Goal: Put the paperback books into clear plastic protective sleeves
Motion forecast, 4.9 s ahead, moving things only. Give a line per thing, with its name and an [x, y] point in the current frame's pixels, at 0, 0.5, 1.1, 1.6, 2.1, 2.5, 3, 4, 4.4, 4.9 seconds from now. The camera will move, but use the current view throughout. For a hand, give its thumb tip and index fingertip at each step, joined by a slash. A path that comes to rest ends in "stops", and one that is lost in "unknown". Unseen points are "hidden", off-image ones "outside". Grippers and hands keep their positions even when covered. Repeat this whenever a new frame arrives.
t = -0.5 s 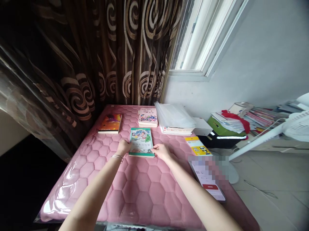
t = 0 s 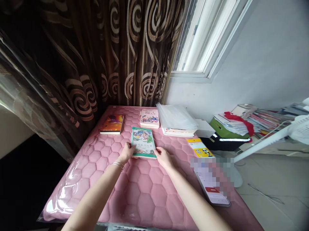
green paperback book in clear sleeve: [143, 142] [143, 146] [124, 126] [112, 122] stops
left hand: [135, 145]/[133, 145] [136, 152]/[131, 151] [115, 139]/[110, 134] [106, 129]/[104, 127] [103, 132]/[103, 128] [102, 134]/[104, 129] [101, 133]/[103, 129] [104, 142]/[102, 133] [134, 152]/[137, 148] [133, 151]/[136, 149]
right hand: [155, 150]/[154, 149] [153, 154]/[152, 150] [134, 136]/[134, 130] [120, 127]/[119, 124] [119, 129]/[119, 127] [120, 130]/[120, 127] [120, 130]/[118, 129] [129, 143]/[125, 136] [154, 149]/[149, 150] [153, 124]/[150, 119]

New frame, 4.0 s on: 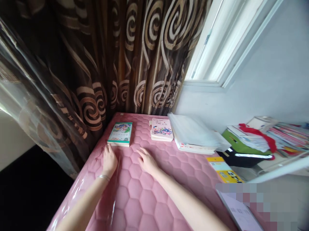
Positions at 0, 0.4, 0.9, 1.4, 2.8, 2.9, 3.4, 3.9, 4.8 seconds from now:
pink paperback book: [162, 128] [162, 128] [161, 127] [160, 127] [159, 174] [159, 174] [159, 175] [160, 174] [163, 178]
clear plastic sleeve: hidden hidden hidden hidden [194, 126] [192, 124] [179, 180] [178, 178] [174, 179]
left hand: [111, 155]/[110, 144] [146, 170]/[149, 166] [146, 169]/[149, 168] [145, 168]/[148, 166] [146, 169]/[147, 165] [146, 170]/[147, 165] [146, 170]/[147, 166] [150, 179]/[144, 171] [145, 184]/[135, 171]
right hand: [140, 158]/[135, 150] [170, 169]/[164, 169] [166, 137]/[162, 131] [165, 136]/[161, 132] [193, 127]/[189, 127] [201, 126]/[196, 124] [177, 206]/[173, 198] [193, 188]/[199, 183] [173, 180]/[169, 174]

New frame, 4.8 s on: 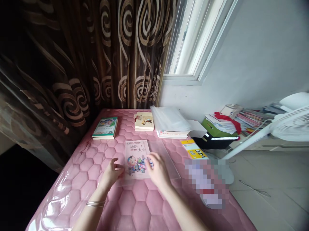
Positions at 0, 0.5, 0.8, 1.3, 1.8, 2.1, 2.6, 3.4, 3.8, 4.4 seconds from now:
pink paperback book: [138, 159] [138, 159] [138, 159] [139, 158] [137, 132] [154, 124] [154, 162] [153, 165] [156, 157] [155, 156]
clear plastic sleeve: [150, 160] [142, 168] [141, 174] [139, 176] [138, 173] [140, 170] [136, 171] [135, 172] [137, 166] [135, 168]
left hand: [125, 167]/[118, 159] [108, 176]/[109, 163] [140, 180]/[143, 168] [149, 188]/[149, 169] [152, 189]/[149, 170] [155, 180]/[151, 164] [137, 181]/[141, 167] [136, 191]/[141, 168] [140, 177]/[143, 160] [136, 187]/[143, 173]
right hand: [147, 160]/[145, 157] [163, 166]/[163, 161] [158, 154]/[159, 154] [142, 142]/[145, 143] [145, 121]/[145, 123] [171, 109]/[170, 112] [160, 143]/[159, 146] [157, 149]/[157, 152] [159, 146]/[159, 146] [162, 147]/[160, 144]

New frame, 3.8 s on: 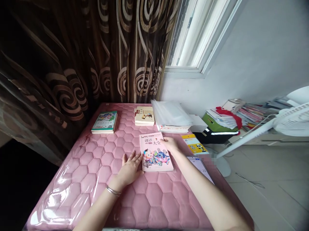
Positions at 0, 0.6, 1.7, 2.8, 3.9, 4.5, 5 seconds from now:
pink paperback book: [155, 151] [155, 151] [156, 151] [156, 151] [143, 166] stops
clear plastic sleeve: [136, 160] [134, 153] [135, 153] [135, 156] [140, 152] stops
left hand: [139, 171]/[143, 154] [136, 180]/[142, 167] [142, 184]/[145, 169] [145, 181]/[147, 166] [126, 159]/[132, 153] [126, 159]/[132, 154] [128, 174]/[132, 169]
right hand: [159, 140]/[159, 141] [162, 141]/[159, 139] [162, 141]/[160, 139] [162, 144]/[163, 147] [153, 181]/[152, 185] [152, 184]/[144, 174] [152, 171]/[147, 172]

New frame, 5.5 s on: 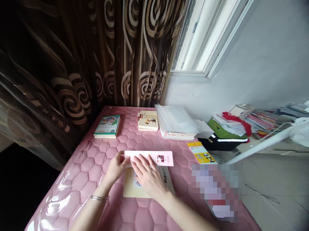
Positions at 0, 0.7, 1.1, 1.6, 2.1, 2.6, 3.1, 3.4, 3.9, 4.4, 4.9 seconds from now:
clear plastic sleeve: [145, 161] [146, 147] [147, 143] [146, 141] stops
left hand: [129, 156]/[128, 154] [131, 146]/[131, 147] [129, 146]/[129, 148] [131, 150]/[129, 144] [132, 150]/[129, 144] [130, 150]/[128, 145] [130, 151]/[127, 147] stops
right hand: [135, 175]/[130, 163] [136, 166]/[133, 155] [137, 165]/[134, 154] [136, 165]/[134, 153] [139, 165]/[136, 154] [165, 149]/[167, 150] [163, 148]/[164, 151] [163, 148]/[166, 153] [163, 147]/[164, 149] [163, 148]/[161, 154] [163, 148]/[162, 154]

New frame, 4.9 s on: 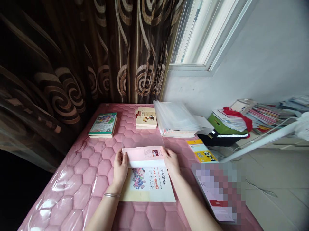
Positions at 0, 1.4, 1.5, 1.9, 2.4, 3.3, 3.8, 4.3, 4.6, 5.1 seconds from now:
left hand: [126, 152]/[125, 148] [126, 153]/[126, 158] [126, 153]/[126, 158] [126, 151]/[125, 159] [128, 154]/[128, 158] [127, 151]/[124, 160] [129, 155]/[129, 156] stops
right hand: [161, 147]/[160, 154] [163, 152]/[161, 155] stops

